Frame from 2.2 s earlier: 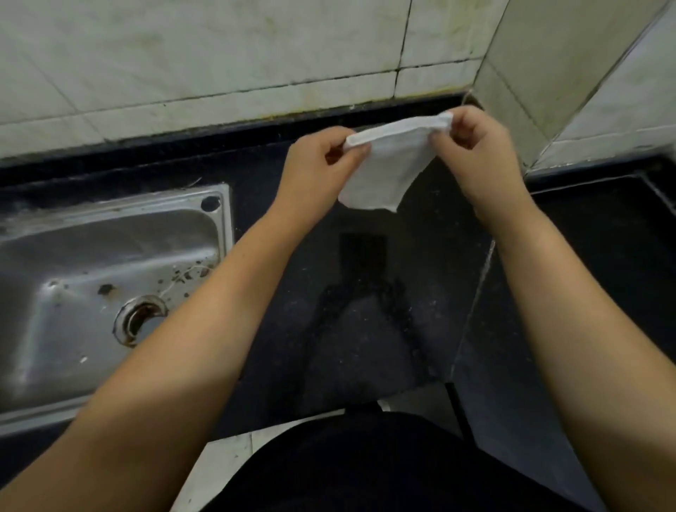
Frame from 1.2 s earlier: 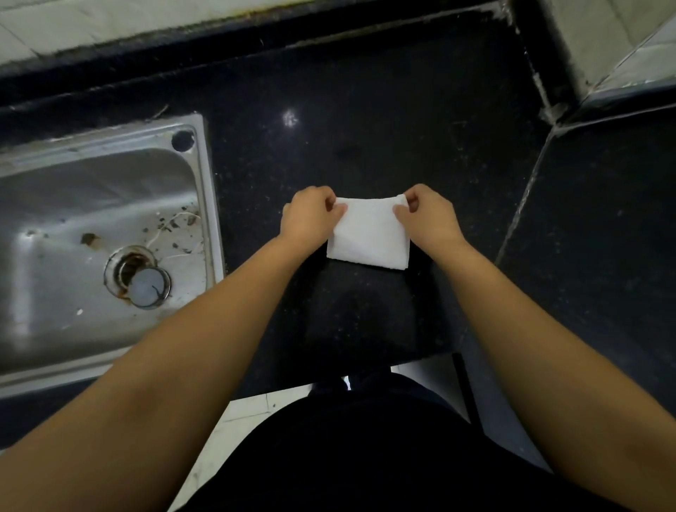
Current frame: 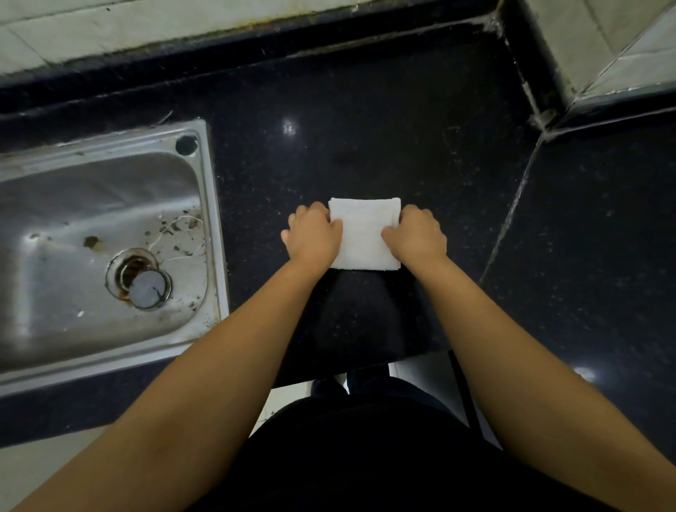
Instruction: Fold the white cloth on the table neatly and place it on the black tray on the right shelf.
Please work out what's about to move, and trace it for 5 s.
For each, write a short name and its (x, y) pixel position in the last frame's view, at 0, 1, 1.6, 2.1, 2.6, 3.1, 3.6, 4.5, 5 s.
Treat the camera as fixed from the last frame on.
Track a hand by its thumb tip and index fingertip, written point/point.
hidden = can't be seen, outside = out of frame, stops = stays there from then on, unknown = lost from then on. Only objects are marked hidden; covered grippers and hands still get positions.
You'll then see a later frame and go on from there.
white cloth: (364, 233) outside hidden hidden hidden hidden hidden hidden hidden
left hand: (333, 216)/(327, 219) outside unknown
right hand: (392, 226)/(399, 222) outside unknown

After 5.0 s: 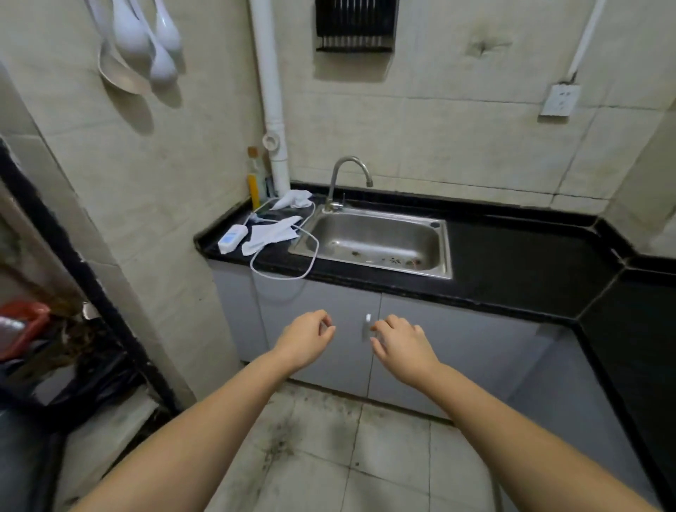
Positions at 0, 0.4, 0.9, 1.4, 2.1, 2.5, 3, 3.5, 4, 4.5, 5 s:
white cloth: (270, 233) (270, 233) (270, 224) (273, 215) (430, 226) (529, 259) (545, 239) (530, 268) (523, 271) (524, 265) (531, 210)
left hand: (333, 326)/(330, 329) (279, 265)/(281, 268) (269, 241)/(268, 237) (269, 222)/(267, 226) (412, 215)/(405, 220) (497, 222)/(492, 229) (510, 241)/(511, 242) (494, 255)/(493, 259) (491, 258)/(480, 253) (494, 261)/(491, 262) (518, 219)/(522, 216)
right hand: (372, 335)/(372, 324) (310, 268)/(310, 266) (284, 237)/(283, 233) (282, 230)/(284, 226) (464, 218)/(460, 222) (591, 235)/(589, 244) (595, 258)/(588, 260) (570, 274)/(573, 279) (535, 257)/(537, 251) (508, 246)/(506, 246) (545, 222)/(551, 216)

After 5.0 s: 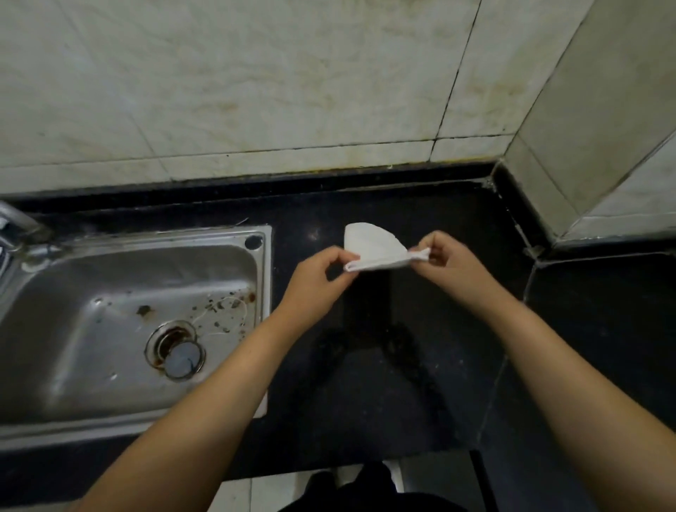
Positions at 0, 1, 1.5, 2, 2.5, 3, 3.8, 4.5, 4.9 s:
white cloth: (377, 249) (377, 327) (380, 329) (490, 421) hidden hidden hidden hidden hidden
left hand: (356, 272)/(362, 265) (349, 295)/(345, 299) (355, 314)/(348, 312) (463, 402)/(471, 396) unknown
right hand: (409, 265)/(416, 260) (400, 299)/(405, 298) (401, 321)/(410, 317) (521, 438)/(522, 429) unknown

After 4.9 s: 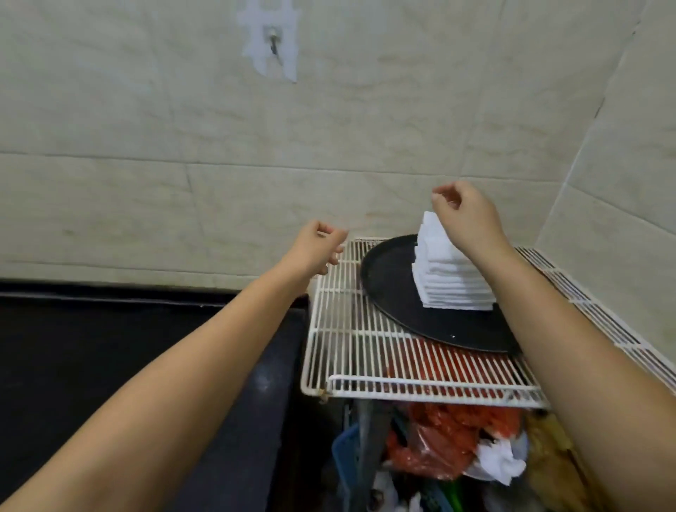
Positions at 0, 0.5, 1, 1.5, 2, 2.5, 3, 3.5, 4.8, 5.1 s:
left hand: (345, 227)/(336, 236) outside unknown
right hand: (437, 196)/(433, 191) outside unknown

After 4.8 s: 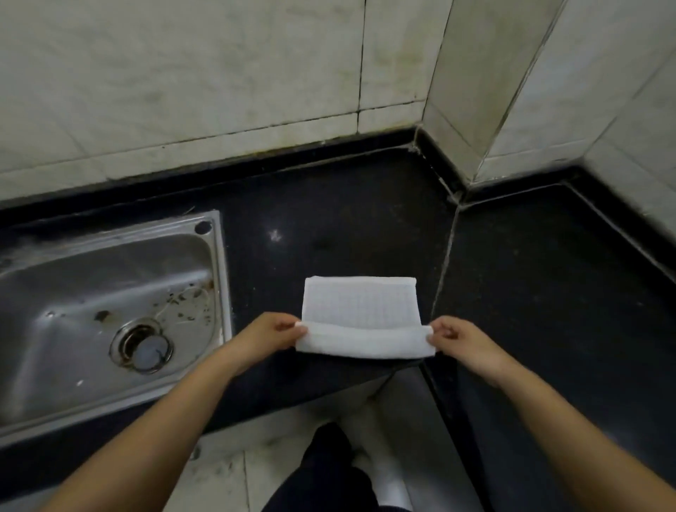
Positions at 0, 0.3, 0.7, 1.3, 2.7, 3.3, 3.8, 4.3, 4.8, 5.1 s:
white cloth: (362, 317) (362, 314) (358, 309) (357, 303) (339, 288) (337, 288) (339, 283) (407, 319) outside hidden
left hand: (306, 329)/(310, 337) (309, 292)/(308, 299) (311, 285)/(301, 278) (314, 298)/(309, 300) (314, 269)/(310, 267) (315, 298)/(304, 309) (319, 271)/(314, 273) (384, 312)/(394, 303) outside unknown
right hand: (426, 338)/(426, 342) (420, 299)/(419, 305) (404, 280)/(408, 263) (323, 262)/(322, 259) (356, 261)/(358, 259) (358, 276)/(369, 267) (356, 277)/(363, 274) (431, 322)/(430, 310) outside unknown

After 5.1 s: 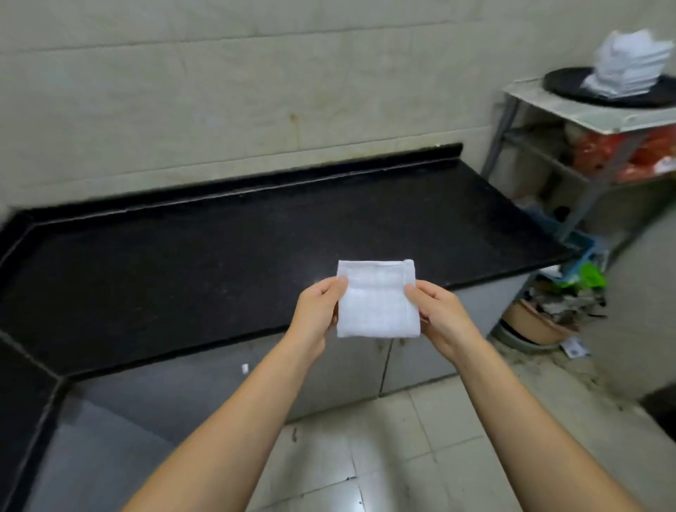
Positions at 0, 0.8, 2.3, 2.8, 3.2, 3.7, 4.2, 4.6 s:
white cloth: (377, 300) (668, 182) (636, 40) stops
left hand: (345, 281)/(353, 295) (643, 160)/(642, 174) (576, 53)/(558, 77) (604, 48)/(611, 65) (591, 51)/(584, 75) (583, 52)/(582, 70) (609, 59)/(619, 64) (609, 57)/(620, 61)
right hand: (405, 288)/(394, 290) outside (642, 44)/(621, 58) (637, 46)/(612, 63) (648, 47)/(617, 66) (675, 57)/(652, 70) (656, 67)/(657, 80) (651, 67)/(649, 79)

